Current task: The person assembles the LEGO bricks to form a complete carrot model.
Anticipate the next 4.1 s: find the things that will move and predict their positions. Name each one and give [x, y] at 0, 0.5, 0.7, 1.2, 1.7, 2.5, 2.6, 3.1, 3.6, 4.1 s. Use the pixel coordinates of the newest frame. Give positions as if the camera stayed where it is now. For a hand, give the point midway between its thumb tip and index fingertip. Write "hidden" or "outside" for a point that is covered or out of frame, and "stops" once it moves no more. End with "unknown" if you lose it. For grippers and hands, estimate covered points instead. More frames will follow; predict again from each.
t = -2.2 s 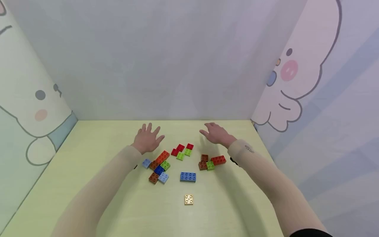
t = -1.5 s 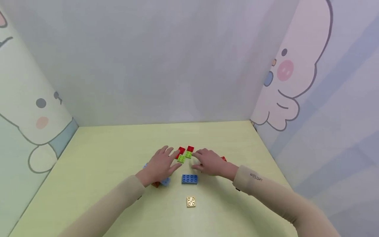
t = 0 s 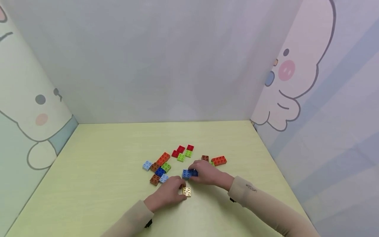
small yellow brick: [187, 192] [185, 185] [184, 183] hidden hidden hidden hidden hidden hidden hidden
left hand: [187, 197] [184, 190] [183, 188] [186, 182] stops

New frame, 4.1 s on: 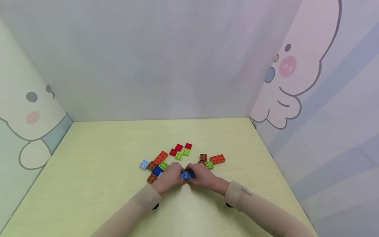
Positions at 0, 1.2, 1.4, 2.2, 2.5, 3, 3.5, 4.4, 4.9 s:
long orange brick: [217, 159] [217, 159] [217, 159] [217, 160] [217, 160] [218, 159] [221, 156] [211, 159] [202, 166]
right hand: [185, 178] [187, 179] [192, 174] [216, 161] [217, 161] [217, 162] [220, 159] [208, 162] [198, 170]

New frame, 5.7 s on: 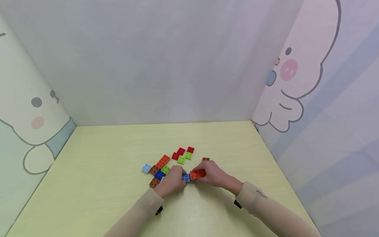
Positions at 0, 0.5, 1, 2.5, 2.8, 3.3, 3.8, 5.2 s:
left hand: [185, 182] [185, 182] [185, 183] [185, 183] [185, 182] [185, 182] [183, 179] [165, 163]

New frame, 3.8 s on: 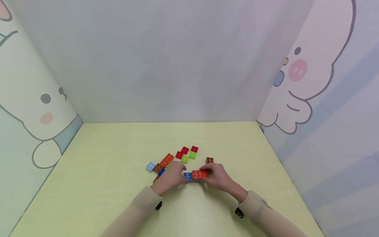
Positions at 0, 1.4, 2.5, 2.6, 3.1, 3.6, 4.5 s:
long orange brick: [166, 159] [169, 158] [171, 152] [171, 152] [177, 159] [183, 167] [185, 173]
left hand: [186, 178] [168, 162] [171, 156] [172, 155] [178, 162] [184, 171] [186, 177]

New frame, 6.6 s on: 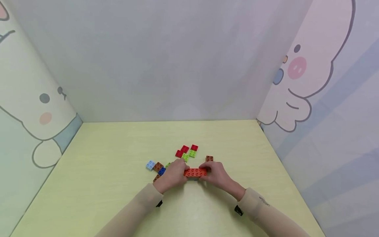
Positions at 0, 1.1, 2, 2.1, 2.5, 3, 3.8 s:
left hand: [187, 177] [184, 177] [151, 164] [150, 165] [149, 169] [149, 168] [154, 161]

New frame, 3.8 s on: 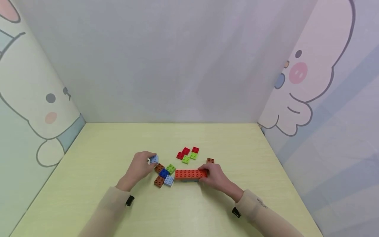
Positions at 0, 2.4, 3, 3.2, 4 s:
small light blue brick: [154, 159] [179, 171] stops
left hand: [155, 162] [182, 174] stops

